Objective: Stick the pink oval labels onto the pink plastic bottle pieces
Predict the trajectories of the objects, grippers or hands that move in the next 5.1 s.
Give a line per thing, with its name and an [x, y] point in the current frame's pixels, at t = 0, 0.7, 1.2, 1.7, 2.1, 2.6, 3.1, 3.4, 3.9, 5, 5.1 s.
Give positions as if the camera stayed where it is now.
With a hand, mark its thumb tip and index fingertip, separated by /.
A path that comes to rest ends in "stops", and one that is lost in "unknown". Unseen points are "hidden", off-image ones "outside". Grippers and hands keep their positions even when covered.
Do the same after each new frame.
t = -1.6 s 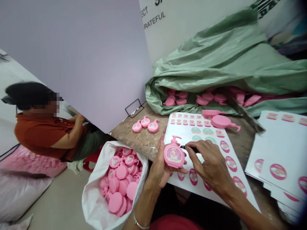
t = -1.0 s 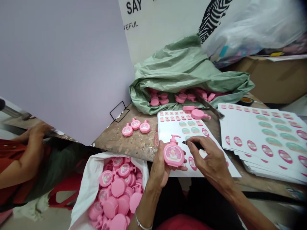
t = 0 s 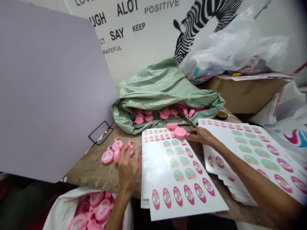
small black knife: [191, 132] [200, 170] outside [217, 161] [169, 155] [171, 162] [169, 162] [176, 152] [171, 155] stops
pink bottle piece: [180, 133] [157, 165] [159, 161] [157, 154] [149, 159] [150, 159] [149, 158] [150, 157] [156, 159] stops
sticker sheet: [177, 169] [175, 169] [257, 155] [227, 148] stops
pink oval label: hidden hidden hidden hidden [161, 164] [161, 164] [161, 164] [162, 155] [157, 157] stops
left hand: [137, 154]/[135, 149] [162, 161]/[161, 159] [165, 158]/[160, 154] [159, 147]/[159, 149] [150, 152]/[152, 153] [150, 152]/[152, 153] [150, 152]/[152, 152] [149, 150]/[151, 149] [146, 150]/[156, 148] stops
right hand: [188, 135]/[190, 137] [197, 170]/[202, 170] [294, 170]/[297, 172] unknown

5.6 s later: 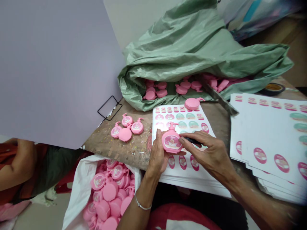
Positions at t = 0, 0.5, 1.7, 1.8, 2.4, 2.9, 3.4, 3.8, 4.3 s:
small black knife: [193, 141] [192, 140] [194, 140] [194, 141] [195, 131] [203, 98] [181, 118] [172, 139] [172, 143]
pink bottle piece: [172, 142] [171, 142] [173, 141] [173, 142] [173, 142] [140, 130] [136, 133] stops
pink bottle piece: [192, 103] [192, 103] [192, 103] [192, 103] [192, 103] [193, 102] [175, 128] [155, 131] [158, 130]
pink oval label: [172, 142] [172, 142] [174, 142] [173, 142] [173, 142] hidden hidden hidden [137, 132]
left hand: [160, 129]/[170, 128] [159, 129]/[170, 129] [160, 129]/[172, 130] [160, 129]/[173, 130] [179, 141]/[176, 133] [142, 128]/[140, 127] [173, 115]/[176, 121] [158, 127]/[159, 126] [160, 126]/[160, 125]
right hand: [181, 140]/[180, 138] [181, 140]/[180, 137] [183, 140]/[182, 137] [182, 140]/[181, 137] [187, 132]/[193, 121] [191, 105]/[201, 100] [178, 127]/[179, 114] [170, 140]/[171, 141] [169, 142]/[170, 144]

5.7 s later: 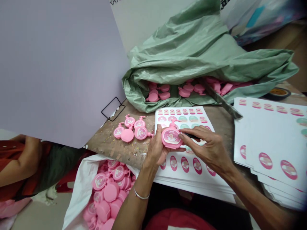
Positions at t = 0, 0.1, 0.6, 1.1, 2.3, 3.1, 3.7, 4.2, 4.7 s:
small black knife: [191, 136] [191, 136] [191, 137] [192, 136] hidden [186, 133] [185, 134] [186, 133] [187, 131]
pink bottle piece: [171, 137] [172, 138] [172, 138] [172, 137] [137, 128] [148, 124] stops
pink bottle piece: [184, 93] [184, 93] [184, 93] [184, 93] [184, 92] [162, 132] stops
left hand: [161, 124]/[176, 126] [161, 124]/[176, 127] [160, 124]/[176, 126] [161, 124]/[176, 126] [142, 125]/[136, 122] [165, 124]/[163, 124] stops
right hand: [181, 136]/[179, 132] [181, 136]/[179, 132] [181, 137]/[179, 132] [182, 136]/[179, 132] [182, 89]/[189, 94] [185, 131]/[185, 132] [183, 133]/[184, 135] [183, 133]/[184, 134] [182, 132]/[183, 132]

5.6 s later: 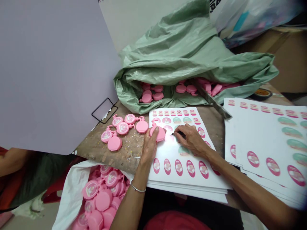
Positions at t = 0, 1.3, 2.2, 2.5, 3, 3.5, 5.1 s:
small black knife: [178, 133] [186, 137] [185, 139] [185, 138] [184, 138] [180, 121] [167, 135]
pink bottle piece: [157, 134] [166, 142] [167, 143] [167, 143] [167, 145] [169, 143] [124, 138]
pink bottle piece: [158, 96] [158, 96] [158, 96] [158, 96] [158, 96] [158, 96] [156, 125]
pink oval label: [169, 137] [168, 141] [168, 144] [167, 143] [167, 144] [169, 142] [126, 138]
left hand: [159, 127]/[159, 127] [153, 129]/[167, 130] [154, 130]/[168, 131] [154, 130]/[168, 131] [162, 134]/[170, 132] [176, 146]/[172, 136] [157, 120]/[155, 119]
right hand: [176, 134]/[176, 136] [176, 137]/[173, 133] [175, 140]/[173, 137] [175, 140]/[173, 137] [174, 139]/[172, 136] [173, 130]/[180, 111] [166, 135]/[166, 136]

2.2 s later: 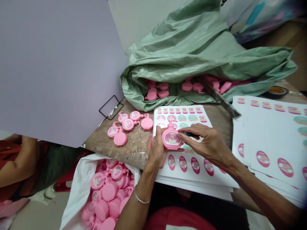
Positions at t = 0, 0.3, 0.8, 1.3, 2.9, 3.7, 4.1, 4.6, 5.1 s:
small black knife: [191, 135] [190, 134] [190, 134] [185, 118] [172, 132] [183, 125] [186, 128] [187, 132] [188, 133]
pink bottle piece: [172, 139] [172, 139] [172, 139] [174, 138] [130, 133] stops
pink bottle piece: [163, 95] [163, 95] [163, 95] [163, 95] [160, 122] [158, 122] [166, 131] [168, 133] [168, 133]
pink oval label: [173, 139] [172, 138] [173, 139] [174, 137] [131, 133] stops
pink oval label: hidden hidden hidden hidden [161, 135] [165, 125] [168, 130] [168, 132] [169, 133]
left hand: [159, 126]/[173, 127] [159, 125]/[174, 127] [168, 129]/[175, 128] [182, 141]/[177, 132] [162, 116]/[160, 115] [161, 116]/[162, 115] [157, 118]/[170, 122] [157, 120]/[173, 124] [158, 120]/[174, 124]
right hand: [180, 136]/[178, 133] [180, 135]/[178, 133] [179, 134]/[178, 132] [178, 126]/[185, 108] [171, 131]/[171, 133] [172, 127]/[174, 126] [176, 129]/[174, 125] [177, 132]/[175, 128] [178, 133]/[177, 129]

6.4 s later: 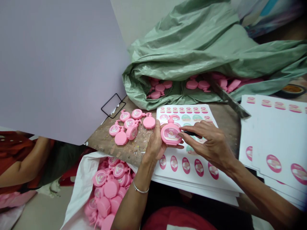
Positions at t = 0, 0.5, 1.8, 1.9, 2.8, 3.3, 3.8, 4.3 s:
small black knife: [192, 134] [192, 132] [156, 93] [161, 90] [186, 123] [185, 124] [193, 126] [192, 131]
pink bottle piece: [171, 134] [171, 134] [130, 133] stops
pink bottle piece: [155, 95] [155, 95] [152, 87] [155, 89] [170, 128] [169, 127] [170, 132] [170, 135]
pink oval label: [172, 134] [171, 132] [130, 132] stops
pink oval label: [175, 125] [175, 125] [175, 125] [175, 125] [175, 125] [176, 125] [173, 128] [172, 133]
left hand: [158, 120]/[177, 123] [178, 131]/[179, 126] [148, 135]/[151, 134] [150, 130]/[152, 130] [172, 122]/[168, 122] [173, 123]/[170, 123] [157, 119]/[170, 122] [157, 120]/[173, 122]
right hand: [181, 134]/[180, 130] [182, 134]/[180, 130] [156, 94]/[158, 91] [158, 93]/[161, 93] [185, 122]/[184, 123] [181, 124]/[184, 124] [182, 125]/[180, 123] [181, 131]/[179, 128]

